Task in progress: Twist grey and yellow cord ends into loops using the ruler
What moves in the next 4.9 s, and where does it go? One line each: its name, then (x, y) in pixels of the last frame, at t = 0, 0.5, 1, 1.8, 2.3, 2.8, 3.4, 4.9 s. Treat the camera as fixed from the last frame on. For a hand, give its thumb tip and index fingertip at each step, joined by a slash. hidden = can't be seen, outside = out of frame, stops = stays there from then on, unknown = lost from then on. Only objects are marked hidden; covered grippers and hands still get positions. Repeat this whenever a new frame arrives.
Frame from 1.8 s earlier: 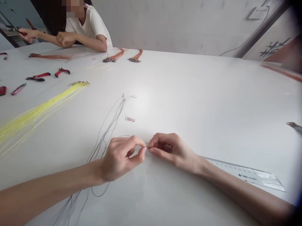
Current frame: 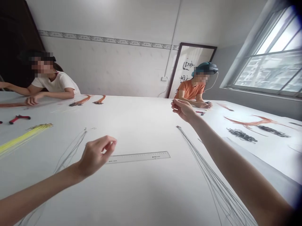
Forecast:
thin grey cord: (144, 122) (203, 167) (200, 164) hidden hidden hidden hidden hidden
thin grey cord: hidden hidden hidden hidden hidden (92, 129) (92, 143) (99, 152)
left hand: (114, 144)/(114, 148) (219, 216)/(214, 209) unknown
right hand: (172, 99)/(174, 104) (178, 120)/(178, 121) (178, 126)/(179, 125) (138, 122)/(139, 123) (124, 124)/(125, 126) (124, 124)/(125, 125) (100, 142)/(105, 146) (103, 151)/(105, 153)

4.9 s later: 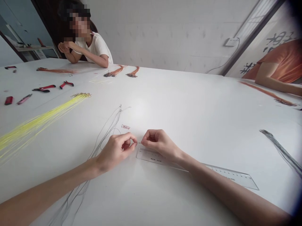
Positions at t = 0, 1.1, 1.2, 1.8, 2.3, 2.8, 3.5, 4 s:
thin grey cord: (138, 143) (140, 149) (141, 149) (141, 149) (139, 146) (139, 150) (140, 156) (139, 153)
left hand: (134, 144)/(135, 147) (136, 153)/(136, 158) (135, 154)/(136, 158) (135, 154)/(136, 160) (134, 150)/(136, 151) (135, 149)/(137, 151) (136, 153)/(138, 163) (134, 151)/(137, 158)
right hand: (143, 142)/(145, 146) (148, 149)/(150, 152) (148, 149)/(151, 152) (148, 150)/(151, 152) (146, 148)/(150, 150) (141, 148)/(148, 153) (143, 155)/(148, 159) (144, 150)/(146, 150)

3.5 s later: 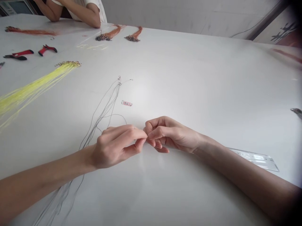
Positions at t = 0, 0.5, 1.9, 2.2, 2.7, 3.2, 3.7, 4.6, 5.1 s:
thin grey cord: (147, 138) (145, 135) (145, 135) (144, 135) (144, 136) (144, 138) (144, 140) (144, 143) (144, 144)
left hand: (141, 134)/(144, 146) (139, 132)/(142, 141) (140, 133)/(143, 139) (140, 133)/(143, 141) (139, 133)/(144, 142) (139, 135)/(144, 145) (141, 136)/(142, 148) (138, 137)/(141, 152) (138, 139)/(141, 151)
right hand: (150, 137)/(157, 141) (151, 130)/(155, 131) (149, 137)/(152, 140) (149, 137)/(152, 139) (151, 138)/(153, 142) (150, 139)/(154, 143) (151, 141)/(153, 145) (148, 144)/(153, 148) (147, 145)/(152, 149)

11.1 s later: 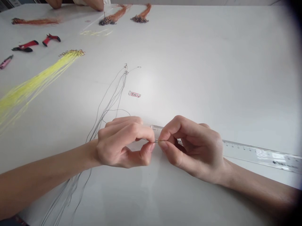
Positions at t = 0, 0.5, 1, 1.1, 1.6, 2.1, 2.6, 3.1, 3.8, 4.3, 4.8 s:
left hand: (148, 137)/(154, 152) (148, 137)/(153, 151) (147, 136)/(152, 154) (147, 136)/(152, 152) (147, 135)/(151, 149) (148, 135)/(150, 148) (147, 135)/(149, 146) (148, 135)/(150, 146) (150, 135)/(151, 148) (149, 135)/(151, 150) (145, 135)/(150, 151)
right hand: (160, 143)/(168, 148) (160, 142)/(167, 148) (160, 142)/(167, 147) (160, 142)/(167, 147) (159, 142)/(167, 147) (158, 141)/(167, 146) (159, 140)/(167, 146) (158, 140)/(166, 145) (159, 141)/(167, 147) (160, 140)/(167, 147) (158, 140)/(162, 144)

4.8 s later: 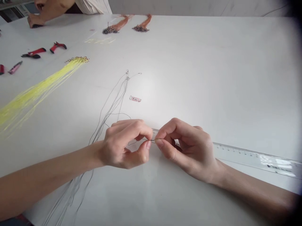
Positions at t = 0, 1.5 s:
thin grey cord: (152, 141) (233, 8)
left hand: (145, 137)/(150, 151) (141, 70)/(139, 79)

